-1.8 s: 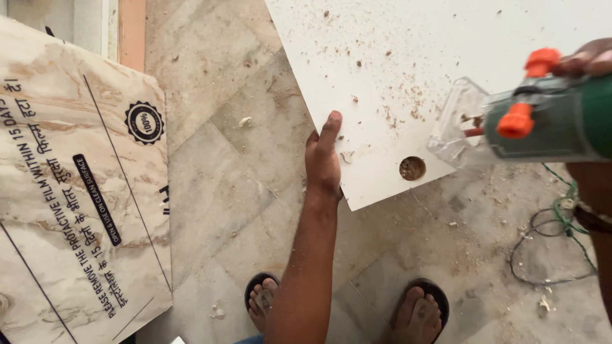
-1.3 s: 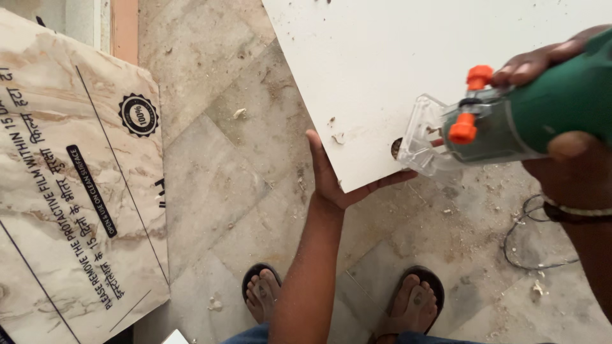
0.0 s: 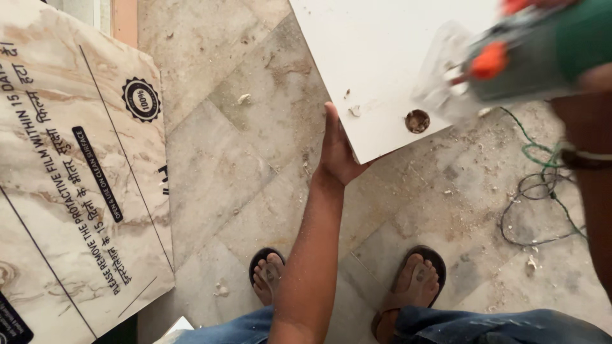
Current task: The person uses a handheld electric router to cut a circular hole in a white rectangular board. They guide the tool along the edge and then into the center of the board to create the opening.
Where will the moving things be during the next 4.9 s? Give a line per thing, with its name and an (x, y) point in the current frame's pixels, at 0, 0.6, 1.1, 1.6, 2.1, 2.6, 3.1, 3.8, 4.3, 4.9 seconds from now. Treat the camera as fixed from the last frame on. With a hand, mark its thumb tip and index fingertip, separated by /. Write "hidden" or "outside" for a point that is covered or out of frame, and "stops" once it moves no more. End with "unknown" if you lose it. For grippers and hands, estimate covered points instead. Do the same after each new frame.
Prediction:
green handheld electric router: (531, 59) (541, 75) (548, 38) (594, 47) (548, 70) (477, 73) (438, 92) (417, 84) (433, 96) (448, 83)
left hand: (325, 104)/(377, 89) (315, 124)/(359, 101) (378, 121)/(365, 109) (416, 134)/(414, 119) (319, 82)/(312, 85) (341, 97)/(359, 88) (337, 93)/(373, 79) (354, 84)/(379, 73) (360, 86)/(385, 72) (355, 85)/(381, 72)
right hand: (509, 99)/(534, 29) (535, 84)/(548, 23) (556, 65)/(563, 11) (605, 64)/(604, 15) (562, 74)/(552, 32) (434, 114)/(444, 53) (426, 119)/(435, 60) (419, 125)/(422, 67) (424, 118)/(424, 59) (456, 115)/(454, 58)

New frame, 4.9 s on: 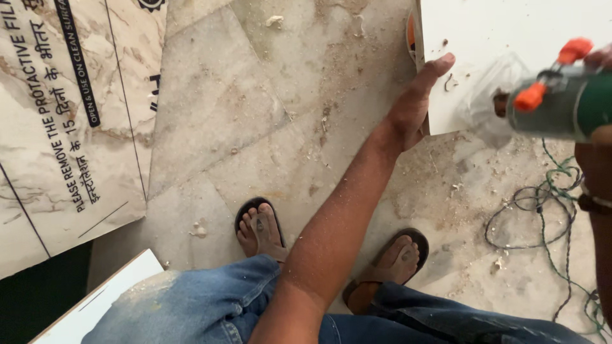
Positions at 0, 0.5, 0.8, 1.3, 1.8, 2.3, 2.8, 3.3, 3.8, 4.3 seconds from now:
green handheld electric router: (559, 100) (562, 94) (556, 107) outside outside outside outside outside outside outside
left hand: (450, 64)/(465, 60) (444, 64)/(467, 63) (451, 61)/(458, 59) (439, 72)/(454, 69) (433, 83)/(444, 77) (413, 79)/(441, 79) (399, 79)/(415, 83) (603, 90)/(602, 39) outside outside
right hand: (551, 138)/(581, 75) (549, 122)/(571, 69) (545, 129)/(567, 75) (568, 93)/(606, 22) outside (566, 155)/outside outside outside (589, 239)/(556, 136) (519, 148)/(507, 94)

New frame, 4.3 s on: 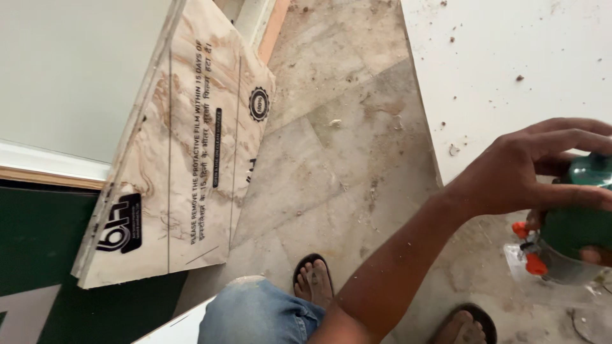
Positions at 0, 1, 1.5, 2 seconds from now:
green handheld electric router: (574, 225) (580, 275) (568, 296) (567, 289)
left hand: (588, 196)/(596, 151) outside/(604, 225) (543, 254)/(531, 243) (374, 117)/(401, 128)
right hand: (491, 179)/(481, 147) (592, 260)/(569, 259) (579, 290)/(562, 289) outside

